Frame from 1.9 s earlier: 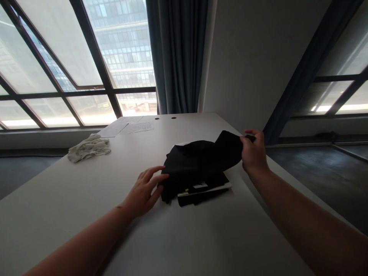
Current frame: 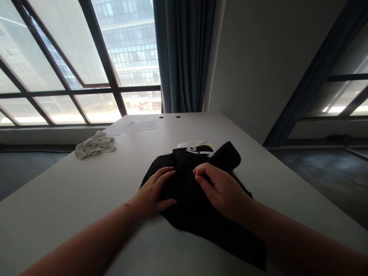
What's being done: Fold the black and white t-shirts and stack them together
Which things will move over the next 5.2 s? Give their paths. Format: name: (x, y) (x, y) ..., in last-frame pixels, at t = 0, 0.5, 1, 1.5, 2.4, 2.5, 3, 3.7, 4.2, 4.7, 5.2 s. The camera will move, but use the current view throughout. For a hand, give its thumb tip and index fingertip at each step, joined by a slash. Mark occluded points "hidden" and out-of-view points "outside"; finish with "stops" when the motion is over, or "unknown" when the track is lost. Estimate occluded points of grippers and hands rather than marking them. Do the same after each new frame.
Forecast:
plain black t-shirt: (193, 195) (152, 181) (112, 158) (93, 147) (94, 150) stops
black t-shirt with yellow and white print: (200, 150) (200, 150) (200, 150) (200, 150) (206, 168) (195, 164) (188, 171) (182, 172) (176, 173) (178, 177) (174, 191)
left hand: (174, 200)/(175, 179) (136, 162)/(131, 152) unknown
right hand: (198, 178)/(198, 184) (207, 162)/(204, 160) (207, 164)/(203, 162) (206, 165)/(203, 162) (211, 159)/(203, 144) (203, 171)/(194, 154) (195, 178)/(194, 181) (227, 145)/(228, 153) (196, 183)/(188, 173) (205, 187)/(200, 186) (195, 241)/(190, 242)

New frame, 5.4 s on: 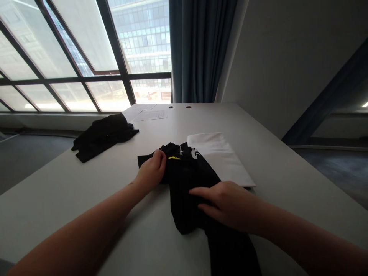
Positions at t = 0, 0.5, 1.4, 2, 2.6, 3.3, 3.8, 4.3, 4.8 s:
black t-shirt with yellow and white print: (190, 184) (187, 187) (124, 123) (108, 128) (112, 128) stops
white t-shirt: (221, 157) (221, 157) (221, 157) (221, 157) (216, 157) (221, 154) (217, 157) (240, 213) (217, 214)
left hand: (165, 158)/(165, 160) (168, 185)/(171, 184) (104, 116)/(104, 98) (119, 138)/(110, 131) (160, 155)/(161, 147) (202, 171)/(203, 170) (196, 162)/(195, 156) (185, 155)/(186, 159) (205, 194)/(204, 198)
right hand: (202, 209)/(190, 195) (205, 185)/(197, 172) (211, 169)/(204, 165) (210, 170)/(202, 168) (218, 177)/(212, 172) (217, 174)/(209, 166) (238, 148)/(236, 147) unknown

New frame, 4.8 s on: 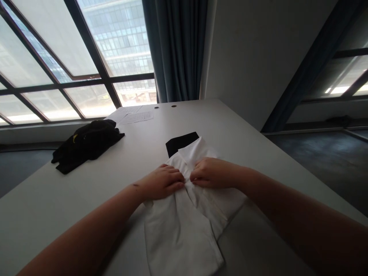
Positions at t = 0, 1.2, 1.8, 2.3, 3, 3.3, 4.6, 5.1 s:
white t-shirt: (190, 201) (188, 201) (191, 188) (210, 163) (192, 196) (181, 191) (167, 168) hidden
left hand: (185, 186)/(185, 190) (181, 178)/(182, 178) (180, 171)/(178, 172) (167, 157)/(172, 159) (179, 166)/(187, 169) (168, 155)/(177, 160) (193, 199)/(182, 148) unknown
right hand: (196, 181)/(194, 187) (194, 166)/(193, 169) (198, 154)/(194, 155) (249, 120)/(244, 125) (192, 169)/(183, 164) (190, 170)/(188, 168) (191, 152)/(191, 147) (188, 165)/(182, 155)

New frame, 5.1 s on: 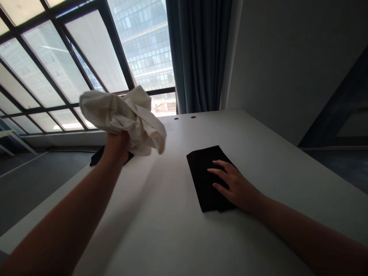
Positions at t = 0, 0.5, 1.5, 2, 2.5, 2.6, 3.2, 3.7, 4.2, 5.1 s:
black t-shirt with pink lettering: (212, 178) (212, 178) (221, 175) (221, 183) (212, 178) (196, 180) (197, 185) (207, 182) (207, 182) (221, 220)
right hand: (214, 182)/(207, 170) (211, 187)/(205, 178) (231, 162)/(228, 162) (220, 174)/(208, 163) (210, 208)/(207, 215) (209, 199)/(202, 194) (234, 173)/(240, 178) (226, 180)/(220, 178) (221, 181)/(221, 184) (233, 181)/(228, 183)

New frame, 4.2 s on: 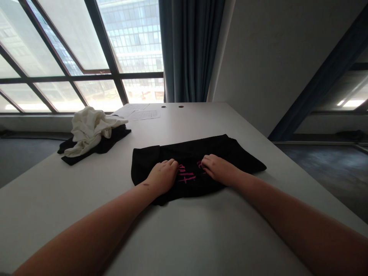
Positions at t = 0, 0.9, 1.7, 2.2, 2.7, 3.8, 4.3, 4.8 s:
black t-shirt with pink lettering: (190, 167) (201, 198) (123, 144) (105, 132) (102, 131) (98, 137) stops
left hand: (177, 169)/(177, 171) (174, 165)/(179, 155) unknown
right hand: (203, 167)/(202, 169) (214, 163)/(210, 165) (204, 158)/(201, 160) (204, 159)/(200, 161) (203, 161)/(197, 154) (207, 160)/(206, 150) (207, 160)/(207, 150) (200, 169)/(197, 156)

